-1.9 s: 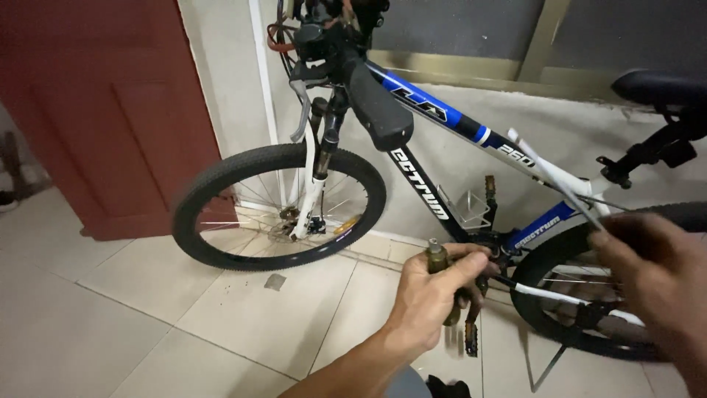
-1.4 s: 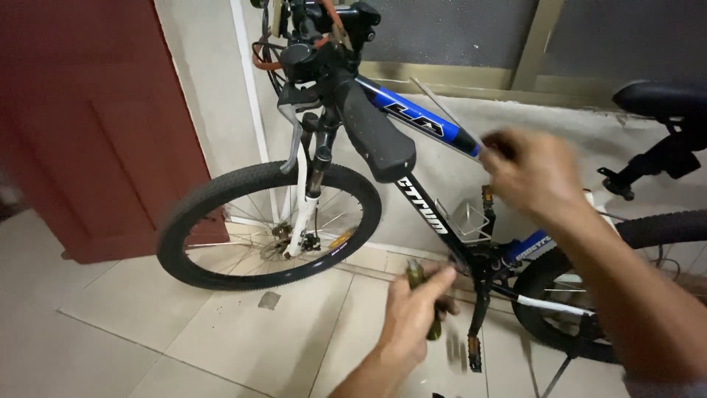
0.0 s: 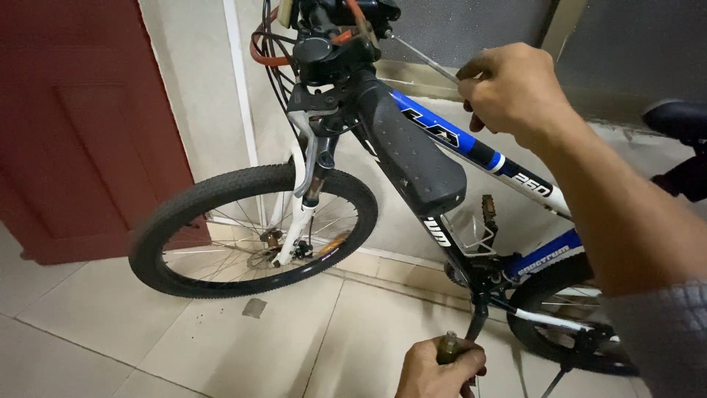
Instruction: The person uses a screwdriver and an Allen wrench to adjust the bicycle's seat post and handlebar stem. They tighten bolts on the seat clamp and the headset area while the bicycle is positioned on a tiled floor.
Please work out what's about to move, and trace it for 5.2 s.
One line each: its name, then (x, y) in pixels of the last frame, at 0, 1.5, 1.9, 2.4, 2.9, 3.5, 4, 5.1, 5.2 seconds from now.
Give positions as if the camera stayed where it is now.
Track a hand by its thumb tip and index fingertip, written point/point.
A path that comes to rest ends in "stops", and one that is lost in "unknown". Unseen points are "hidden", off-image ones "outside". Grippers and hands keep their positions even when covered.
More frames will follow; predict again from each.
metal screwdriver shaft: (453, 77) (436, 80) (435, 90) (438, 86) (473, 151) (554, 346) (605, 392) outside outside
translucent yellow-green screwdriver handle: (447, 355) (458, 362) (456, 363) (455, 361) (435, 346) (490, 341) (551, 373) (549, 361) (544, 349)
left hand: (481, 351)/(483, 355) (487, 364)/(488, 372) (486, 365)/(486, 368) (485, 362)/(485, 369) (457, 335)/(459, 350) (552, 329)/(541, 315) (611, 366)/(608, 350) (606, 353)/(592, 346) (599, 352)/(586, 346)
right hand: (462, 87)/(455, 79) (457, 85)/(441, 92) (435, 90)/(424, 102) (442, 90)/(437, 90) (493, 180)/(487, 183) (556, 368)/(559, 349) outside outside outside

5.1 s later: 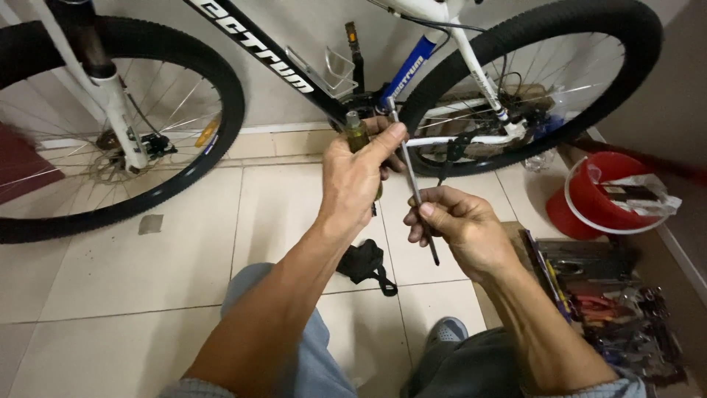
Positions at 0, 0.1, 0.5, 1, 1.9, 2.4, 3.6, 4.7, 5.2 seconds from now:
metal screwdriver shaft: (413, 182) (414, 185) (412, 188) (421, 187) (509, 203) (526, 182) (545, 158) (476, 174) (453, 169)
translucent yellow-green screwdriver handle: (362, 153) (360, 144) (356, 156) (367, 159) (474, 188) (501, 173) (520, 160) (459, 168) (424, 165)
left hand: (403, 126)/(398, 126) (402, 129)/(396, 129) (385, 119)/(378, 120) (393, 123)/(391, 127) (505, 168)/(496, 174) (531, 159)/(519, 162) (541, 143)/(542, 147) (479, 157)/(476, 160) (451, 145)/(441, 150)
right hand: (420, 206)/(410, 199) (420, 208)/(408, 203) (428, 208)/(411, 205) (436, 212)/(425, 207) (512, 205)/(506, 206) (529, 191)/(524, 190) (552, 171)/(552, 165) (480, 193)/(475, 188) (463, 189)/(452, 182)

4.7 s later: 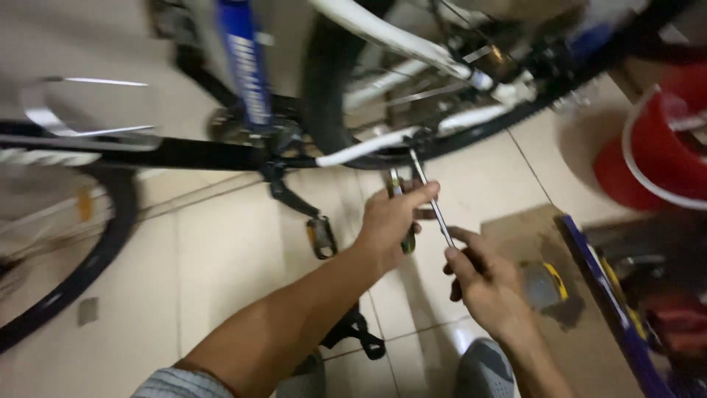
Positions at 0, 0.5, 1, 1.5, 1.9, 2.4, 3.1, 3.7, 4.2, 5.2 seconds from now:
metal screwdriver shaft: (437, 214) (332, 304) outside outside outside outside outside outside outside outside
translucent yellow-green screwdriver handle: (402, 213) (243, 333) outside outside outside outside outside outside outside outside
left hand: (435, 186)/(432, 189) (289, 279)/(279, 283) outside outside outside outside outside outside outside outside
right hand: (450, 251)/(445, 232) (370, 334)/(359, 297) unknown

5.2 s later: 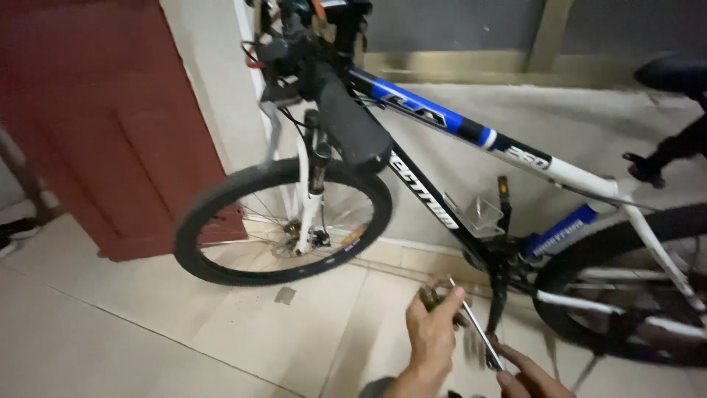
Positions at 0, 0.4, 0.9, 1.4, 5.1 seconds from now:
metal screwdriver shaft: (482, 335) (496, 347) (493, 338) (321, 282) (178, 66)
translucent yellow-green screwdriver handle: (439, 307) (444, 314) (461, 349) (291, 300) (184, 53)
left hand: (459, 290)/(449, 278) (472, 298)/(463, 291) (492, 341)/(500, 344) (318, 281)/(331, 272) (190, 59)/(200, 57)
right hand: (501, 373)/(493, 346) (517, 387)/(504, 354) (508, 371)/(491, 368) (466, 310)/(458, 283) (317, 148)/(334, 85)

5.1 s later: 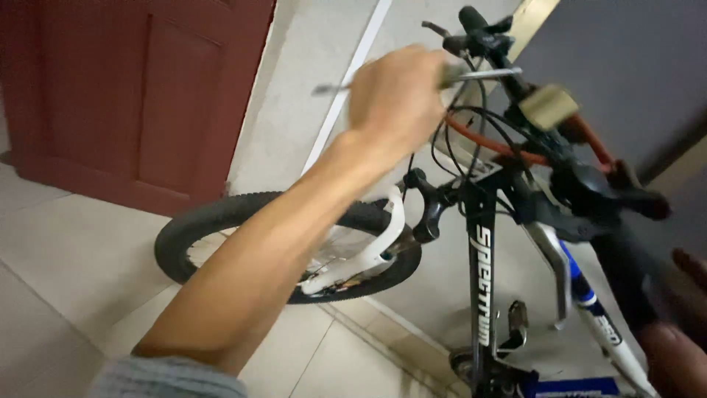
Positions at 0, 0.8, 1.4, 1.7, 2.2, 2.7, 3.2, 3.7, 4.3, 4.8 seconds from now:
metal screwdriver shaft: (418, 81) outside outside outside outside outside outside outside outside outside
translucent yellow-green screwdriver handle: (442, 75) outside outside outside outside outside outside outside outside outside
left hand: (445, 86)/(458, 91) outside outside outside outside outside outside outside outside outside
right hand: (643, 326)/(673, 254) outside outside outside outside outside outside outside outside outside

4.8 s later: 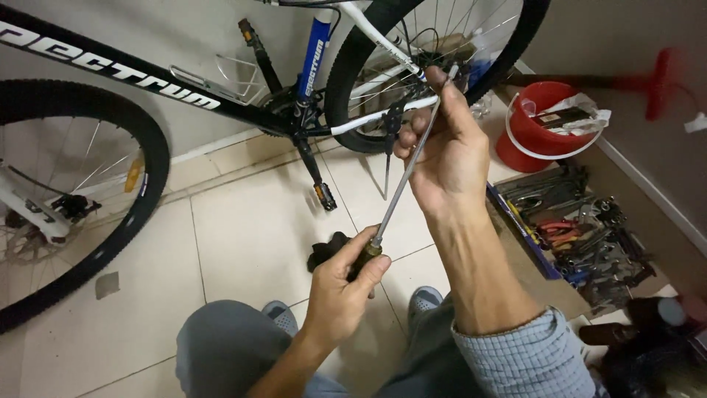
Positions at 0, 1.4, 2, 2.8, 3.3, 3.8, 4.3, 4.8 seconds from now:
metal screwdriver shaft: (415, 155) (399, 179) (394, 181) (382, 46) outside outside outside outside
translucent yellow-green screwdriver handle: (362, 268) (368, 298) (369, 281) (368, 181) (400, 85) (385, 75) (391, 61) (394, 55)
left hand: (384, 261)/(379, 228) (379, 263)/(387, 258) (389, 267)/(379, 254) (378, 131)/(382, 129) (419, 33)/(406, 46) outside outside outside
right hand: (448, 90)/(429, 72) (413, 97)/(404, 101) (407, 99)/(400, 109) (358, 165)/(372, 108) (394, 84)/(402, 49) (381, 72)/(385, 41) (383, 59)/(390, 29) (386, 55)/(394, 32)

